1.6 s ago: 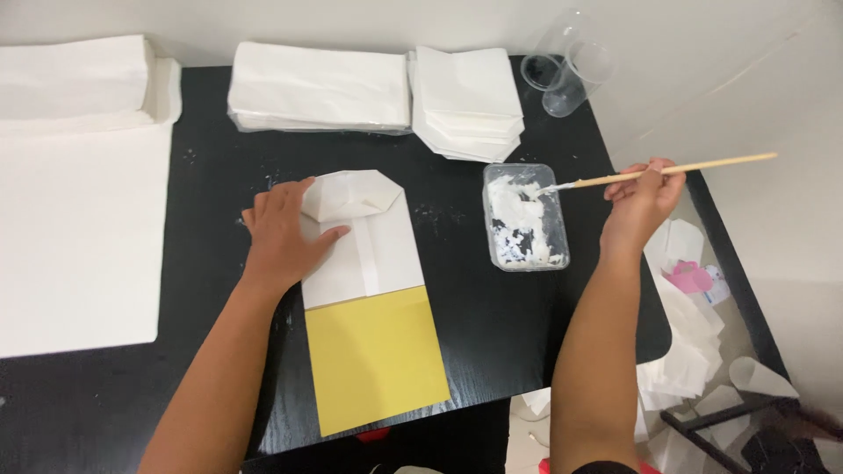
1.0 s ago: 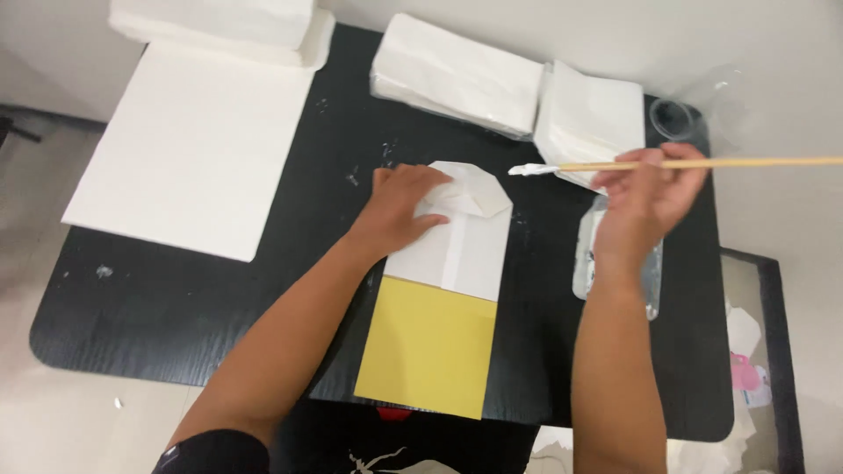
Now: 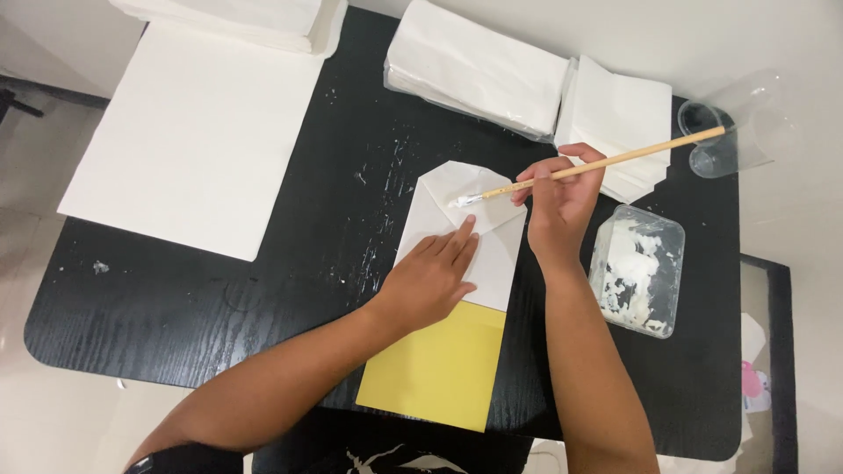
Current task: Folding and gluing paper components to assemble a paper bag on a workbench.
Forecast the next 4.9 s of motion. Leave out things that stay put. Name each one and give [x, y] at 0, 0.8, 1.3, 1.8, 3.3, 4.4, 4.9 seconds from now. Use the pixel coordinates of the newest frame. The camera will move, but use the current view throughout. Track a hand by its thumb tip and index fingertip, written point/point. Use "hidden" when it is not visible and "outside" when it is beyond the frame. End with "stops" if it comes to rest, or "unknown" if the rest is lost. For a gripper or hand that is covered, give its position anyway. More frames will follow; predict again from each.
long wooden glue brush: [590, 166] [570, 171] [585, 171] [583, 171] [593, 173] [624, 200] [605, 200]
left hand: [474, 286]/[477, 242] [475, 289]/[478, 249] [475, 289]/[476, 249] [477, 297]/[479, 257] [416, 216]/[441, 212] [448, 239]/[466, 225] [455, 241]/[466, 227]
right hand: [541, 170]/[565, 151] [520, 178]/[539, 158] [533, 179]/[553, 160] [531, 179]/[550, 163] [544, 187]/[557, 168] [577, 196]/[600, 183] [563, 200]/[582, 186]

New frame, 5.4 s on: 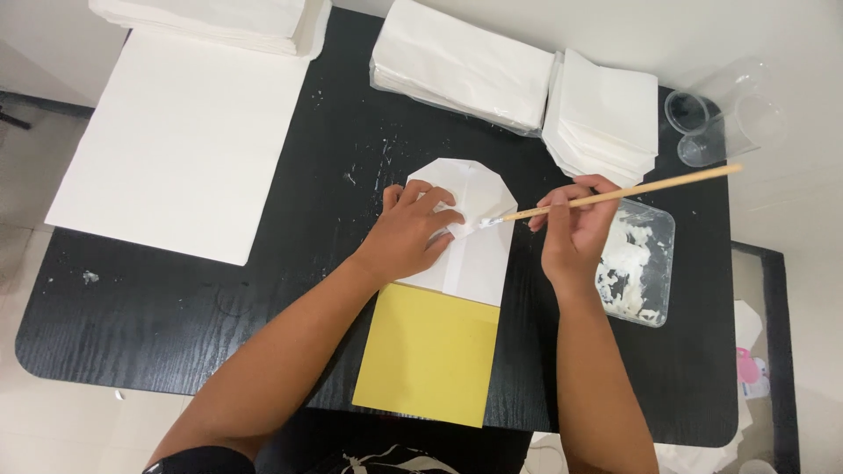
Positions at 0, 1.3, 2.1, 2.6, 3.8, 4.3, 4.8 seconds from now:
long wooden glue brush: [610, 195] [621, 201] [618, 199] [625, 201] [794, 219] [701, 221] [677, 217]
left hand: [449, 239]/[458, 224] [448, 238]/[458, 223] [449, 238]/[457, 218] [385, 203]/[361, 162] [419, 212]/[385, 214] [417, 201]/[411, 200] [421, 205]/[419, 194]
right hand: [561, 196]/[580, 181] [560, 194]/[579, 193] [559, 195]/[577, 193] [566, 193]/[585, 189] [766, 210]/[836, 192] [669, 225]/[711, 217] [653, 228]/[701, 212]

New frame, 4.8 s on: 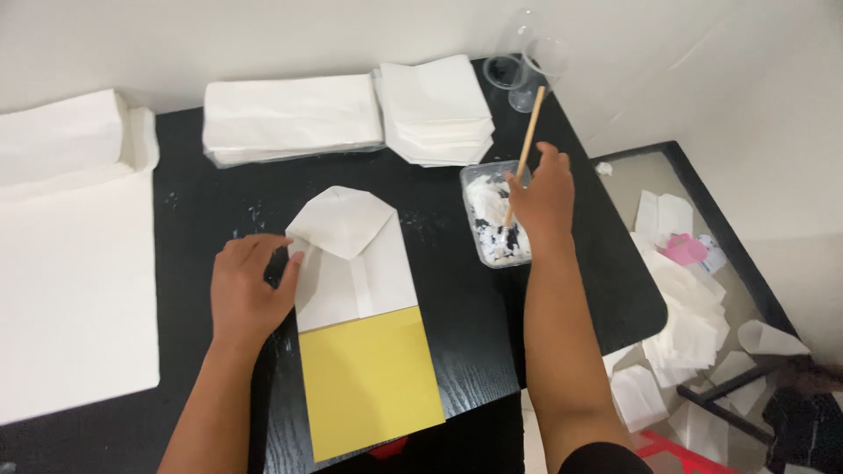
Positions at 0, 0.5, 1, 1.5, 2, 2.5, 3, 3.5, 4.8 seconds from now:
left hand: [298, 254]/[291, 245] [322, 262]/[317, 232] [324, 259]/[328, 234] [325, 245]/[324, 217] [325, 244]/[338, 226] [316, 251]/[314, 255] [343, 257]/[334, 232] stops
right hand: [511, 178]/[540, 148] [370, 253]/[354, 226] [365, 251]/[353, 234] [363, 237]/[354, 215] [363, 234]/[348, 235] [369, 243]/[360, 235] [364, 246]/[340, 227] [359, 245]/[341, 229] [358, 239]/[347, 226]

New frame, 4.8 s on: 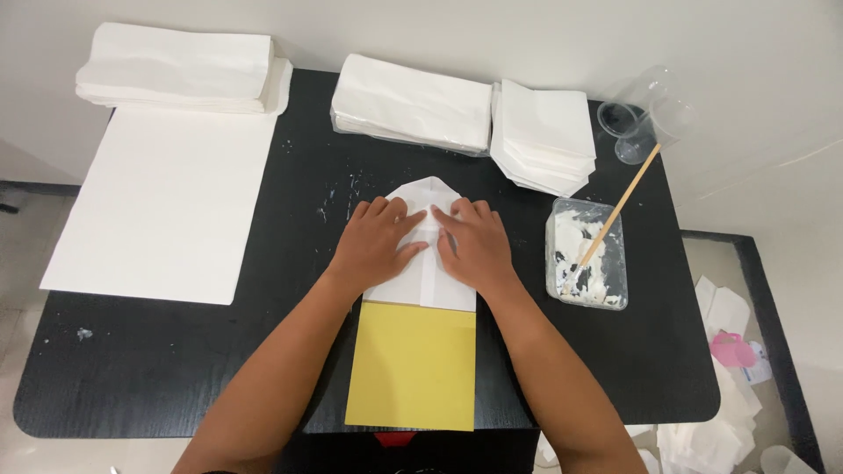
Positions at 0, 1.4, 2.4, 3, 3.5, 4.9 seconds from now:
long wooden glue brush: [615, 212] [630, 211] [695, 195] [708, 198] [716, 215] [695, 192]
left hand: [420, 245]/[420, 219] [411, 241]/[415, 223] [411, 241]/[415, 222] [410, 242]/[416, 221] [418, 232]/[408, 174] [422, 240]/[414, 193]
right hand: [443, 232]/[435, 217] [618, 208]/[623, 208] [677, 204]/[660, 195] [684, 201]/[672, 198] [719, 207]/[712, 208] [652, 208]/[651, 203]

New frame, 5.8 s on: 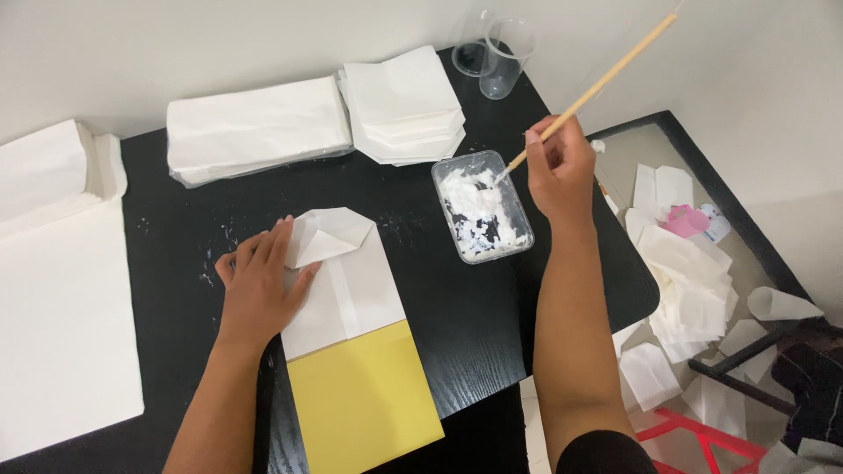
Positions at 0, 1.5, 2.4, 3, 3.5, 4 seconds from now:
long wooden glue brush: [580, 103] [378, 168] [367, 171] [368, 171] [363, 173] [356, 176]
left hand: [317, 265]/[291, 222] [352, 271]/[326, 220] stops
right hand: [532, 135]/[532, 135] [327, 185]/[336, 174] [319, 188]/[328, 185] [318, 188]/[328, 185] [315, 190]/[323, 189] [309, 192]/[318, 192]

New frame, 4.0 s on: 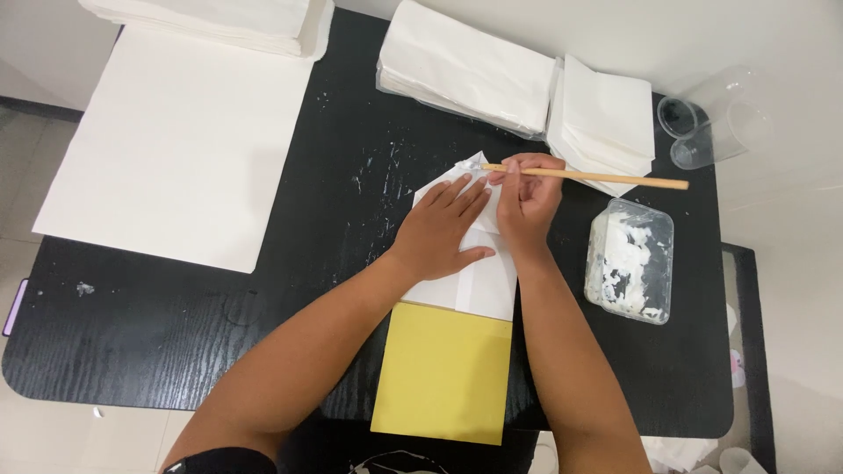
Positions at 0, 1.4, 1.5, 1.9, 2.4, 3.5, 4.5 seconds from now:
long wooden glue brush: [573, 175] [598, 182] [596, 181] [602, 180] [601, 188] [621, 169] [620, 170]
right hand: [514, 162]/[523, 167] [542, 161]/[552, 159] [536, 161]/[548, 158] [541, 164]/[549, 161] [540, 168]/[548, 165] [558, 161]/[564, 157] [559, 166]/[563, 157]

